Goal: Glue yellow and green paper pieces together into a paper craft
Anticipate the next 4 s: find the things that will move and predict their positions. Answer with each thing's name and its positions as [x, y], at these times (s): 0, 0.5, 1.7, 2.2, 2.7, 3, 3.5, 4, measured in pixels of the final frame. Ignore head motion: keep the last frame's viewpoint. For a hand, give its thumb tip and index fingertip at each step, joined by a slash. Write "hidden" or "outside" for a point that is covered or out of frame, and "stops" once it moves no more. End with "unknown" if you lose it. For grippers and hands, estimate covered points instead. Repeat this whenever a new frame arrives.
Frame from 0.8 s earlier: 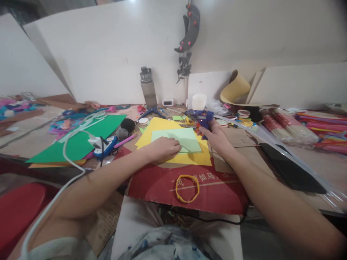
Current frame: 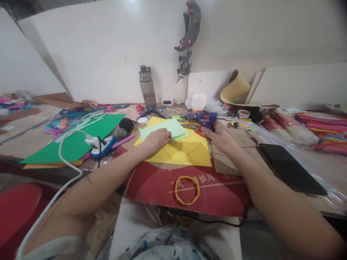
blue hot glue gun: [207, 118] [201, 129] [188, 136] [184, 137] [188, 134] [180, 141] [175, 142] [171, 147]
light green folded paper: [169, 129] [171, 138] [169, 136] [168, 136] [169, 134] [169, 136] [171, 137] [172, 138]
left hand: [171, 139]/[170, 140] [174, 135]/[172, 138] [173, 131]/[172, 133] [173, 132]/[172, 133] [163, 134]/[163, 133] [165, 136]/[164, 136] [163, 137]/[158, 140] [163, 136]/[155, 140]
right hand: [201, 127]/[200, 123] [200, 136]/[203, 136] [188, 142]/[190, 141] [185, 143]/[187, 142] [188, 141]/[190, 139] [180, 148]/[181, 146] [175, 148]/[178, 147] [174, 152]/[174, 150]

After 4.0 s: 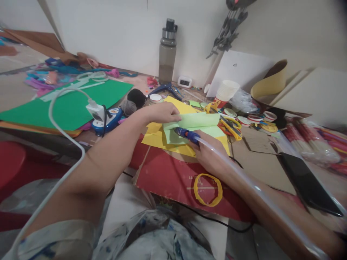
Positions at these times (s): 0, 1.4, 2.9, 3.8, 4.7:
blue hot glue gun: [189, 135] [194, 131] [196, 131] [186, 132] [196, 131]
light green folded paper: [192, 126] [185, 124] [189, 124] [192, 127] [186, 125]
left hand: [181, 120]/[170, 123] [182, 124]/[173, 126] [207, 112]/[204, 113] [172, 123]/[166, 126] [175, 124]/[168, 125]
right hand: [191, 141]/[190, 139] [195, 139]/[196, 138] [198, 140]/[197, 136] [186, 139]/[187, 138] [196, 140]/[196, 138]

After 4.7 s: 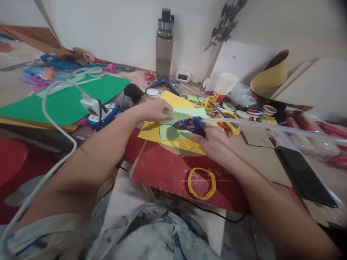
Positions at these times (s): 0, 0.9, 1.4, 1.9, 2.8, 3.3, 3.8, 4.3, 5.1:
blue hot glue gun: [192, 125] [197, 125] [202, 125] [202, 128] [202, 128] [191, 126] [185, 125] [202, 126] [220, 129]
light green folded paper: [183, 120] [183, 121] [181, 122] [177, 132] [177, 132] [182, 121] [182, 120] [182, 123] [187, 125]
left hand: [172, 119]/[165, 120] [172, 119]/[170, 121] [173, 120]/[172, 121] [255, 116]/[249, 115] [240, 123]/[243, 121] [171, 122]/[168, 121] [169, 118]/[167, 120] [168, 118]/[165, 121] [171, 124]/[172, 123]
right hand: [193, 134]/[193, 132] [198, 134]/[200, 134] [199, 133]/[200, 132] [202, 133]/[201, 130] [201, 133]/[201, 131] [191, 134]/[192, 131] [184, 134]/[185, 131] [200, 133]/[203, 133] [217, 137]/[220, 141]

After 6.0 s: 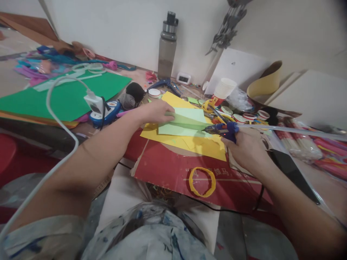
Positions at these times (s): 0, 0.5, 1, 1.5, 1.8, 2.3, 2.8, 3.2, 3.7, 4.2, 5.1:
blue hot glue gun: [224, 130] [203, 127] [196, 125] [186, 126] [179, 121] [193, 126] [209, 128] [198, 126] [208, 127] [200, 121] [176, 120]
light green folded paper: [184, 122] [181, 121] [180, 121] [179, 120] [184, 119] [180, 121] [182, 123] [181, 121] [181, 122] [180, 122] [190, 118]
left hand: [172, 119]/[169, 120] [172, 118]/[168, 120] [172, 117]/[166, 120] [173, 114]/[165, 118] [175, 112]/[164, 117] [173, 112]/[165, 117] [173, 113]/[166, 118] [175, 114]/[167, 119] [174, 114]/[163, 116] [174, 112]/[163, 115] [174, 113]/[165, 118]
right hand: [222, 137]/[225, 140] [204, 134]/[206, 134] [196, 132]/[197, 132] [188, 135]/[189, 135] [181, 129]/[182, 127] [194, 134]/[196, 135] [208, 135]/[212, 139] [198, 133]/[200, 134] [207, 135]/[210, 136] [200, 129]/[202, 128] [178, 129]/[179, 125]

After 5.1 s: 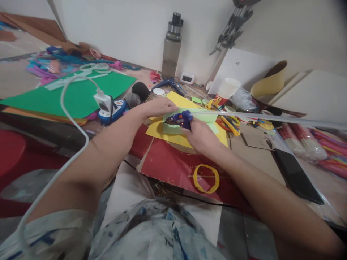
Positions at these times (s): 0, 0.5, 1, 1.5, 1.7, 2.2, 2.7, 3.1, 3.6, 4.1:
blue hot glue gun: [181, 119] [203, 127] [211, 123] [227, 126] [222, 126] [224, 126] [206, 123] [198, 121] [210, 125] [216, 130]
light green folded paper: [195, 117] [189, 119] [186, 120] [190, 121] [190, 120] [190, 120] [185, 120] stops
left hand: [179, 112]/[171, 116] [178, 111]/[169, 115] [178, 111]/[170, 116] [178, 111]/[168, 115] [177, 111]/[167, 114] [177, 111]/[168, 114] [178, 111]/[168, 113] [179, 111]/[168, 114] [198, 103]/[194, 107] [241, 125]/[240, 126]
right hand: [183, 127]/[183, 124] [203, 134]/[204, 135] [210, 131]/[212, 132] [227, 134]/[230, 137] [221, 135]/[223, 135] [223, 135]/[226, 135] [207, 131]/[209, 131] [200, 130]/[202, 129] [210, 132]/[212, 132] [211, 133]/[210, 123]

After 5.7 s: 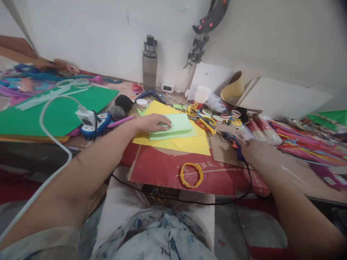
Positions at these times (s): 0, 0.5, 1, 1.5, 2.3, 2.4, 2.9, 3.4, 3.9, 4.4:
left hand: [167, 130]/[171, 129] [169, 138]/[173, 121] [171, 136]/[171, 121] [171, 138]/[167, 118] [173, 134]/[168, 119] [173, 136]/[169, 119] [168, 140]/[167, 119] [168, 130]/[165, 117] [170, 137]/[167, 119] [172, 131]/[170, 124]
right hand: [235, 138]/[240, 146] [173, 132]/[172, 121] [176, 136]/[182, 125] [174, 139]/[175, 127] [172, 131]/[173, 121] [172, 132]/[173, 122] [172, 134]/[176, 122] [177, 131]/[179, 120] [169, 141]/[169, 125] [177, 137]/[174, 128]

